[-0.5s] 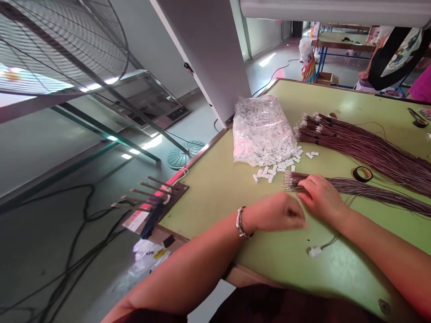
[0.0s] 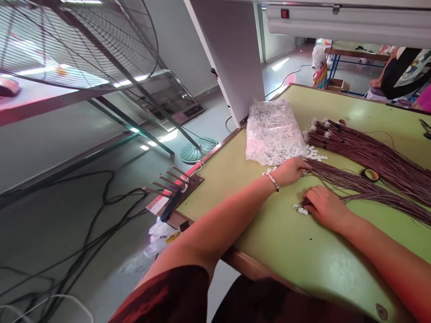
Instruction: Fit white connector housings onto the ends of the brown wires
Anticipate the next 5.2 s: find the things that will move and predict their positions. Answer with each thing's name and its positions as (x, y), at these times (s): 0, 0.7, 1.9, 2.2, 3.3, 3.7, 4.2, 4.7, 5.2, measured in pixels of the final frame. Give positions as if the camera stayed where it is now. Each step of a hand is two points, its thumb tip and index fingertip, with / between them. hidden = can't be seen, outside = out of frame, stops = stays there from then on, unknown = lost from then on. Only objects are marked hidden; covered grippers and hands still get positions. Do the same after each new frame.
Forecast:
white connector housing: hidden hidden (304, 188) (307, 186) (309, 186) (310, 188) (314, 189) (315, 191) (313, 187)
small bunch of brown wires: (360, 196) (371, 199) (371, 195) stops
left hand: (302, 173)/(313, 173) (278, 177)/(281, 180) (309, 188)/(305, 189) (309, 188)/(305, 189) (308, 186)/(309, 181) (309, 188)/(307, 187) (315, 191)/(309, 189) (317, 192)/(311, 191) (314, 185)/(310, 180)
right hand: (307, 205)/(307, 204) (313, 190)/(309, 189) (314, 185)/(316, 189) (310, 189)/(310, 194) (321, 188)/(323, 192) (319, 190)/(321, 194) (316, 190)/(320, 195) (317, 194)/(318, 196) (318, 190)/(319, 194)

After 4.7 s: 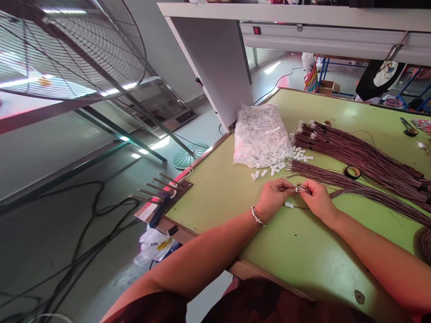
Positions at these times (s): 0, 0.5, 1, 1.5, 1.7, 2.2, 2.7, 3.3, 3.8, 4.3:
white connector housing: (297, 189) (296, 186) (297, 188) (296, 188) (296, 186) (297, 189) (289, 209) stops
white connector housing: hidden hidden hidden hidden hidden hidden (266, 171) (285, 183) (289, 184) (291, 184)
left hand: (300, 191)/(295, 190) (296, 184)/(294, 179) (298, 188)/(294, 188) (296, 188)/(293, 187) (297, 188)/(293, 187) (297, 192)/(293, 192) (274, 171)/(273, 168) (288, 183)/(289, 175) (293, 188)/(295, 183) (291, 183)/(294, 180)

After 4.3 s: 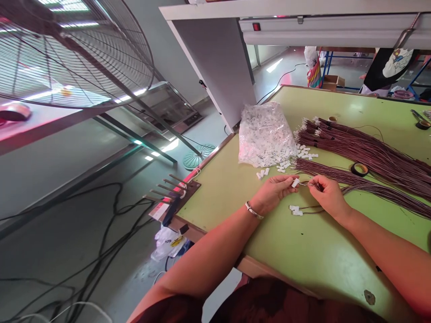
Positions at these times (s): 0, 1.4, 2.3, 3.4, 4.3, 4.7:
left hand: (296, 181)/(299, 179) (300, 188)/(296, 185) (301, 187)/(296, 185) (299, 187)/(295, 184) (302, 190)/(305, 185) (302, 190)/(307, 188)

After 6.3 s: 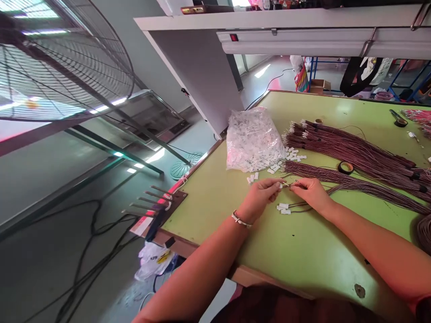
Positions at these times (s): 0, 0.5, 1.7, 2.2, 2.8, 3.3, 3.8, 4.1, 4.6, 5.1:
white connector housing: (281, 186) (278, 188) (285, 193) (286, 194) (287, 192) (276, 208) stops
white connector housing: hidden hidden hidden hidden hidden hidden hidden (261, 179) (280, 185) (279, 186)
left hand: (281, 183)/(284, 182) (282, 182)/(282, 187) (289, 189)/(287, 193) (290, 190)/(288, 192) (291, 191)/(289, 191) (271, 186)/(269, 189) (259, 177)/(264, 174) (264, 179)/(266, 178) (280, 186)/(277, 183) (283, 189)/(283, 184)
right hand: (291, 188)/(297, 195) (290, 191)/(295, 198) (295, 194)/(294, 197) (294, 196)/(295, 201) (294, 194)/(293, 199) (291, 195)/(288, 189) (293, 189)/(296, 192) (292, 189)/(292, 195) (295, 189)/(297, 195) (296, 190)/(294, 194)

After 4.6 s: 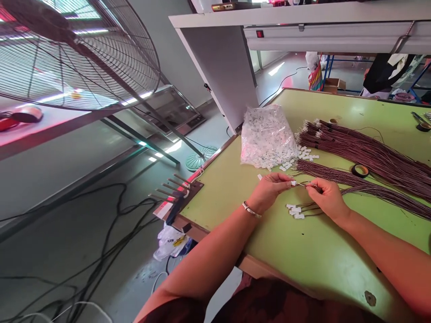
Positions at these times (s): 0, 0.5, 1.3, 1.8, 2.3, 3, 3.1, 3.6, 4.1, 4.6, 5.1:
white connector housing: (293, 183) (292, 184) (298, 188) (301, 191) (300, 189) stops
left hand: (293, 184)/(290, 181) (296, 187)/(296, 182) (300, 191)/(298, 188) (303, 193)/(299, 191) (301, 191)/(298, 188) (302, 191)/(300, 188) (302, 189)/(298, 188) (300, 189)/(297, 187) (303, 192)/(301, 191) stops

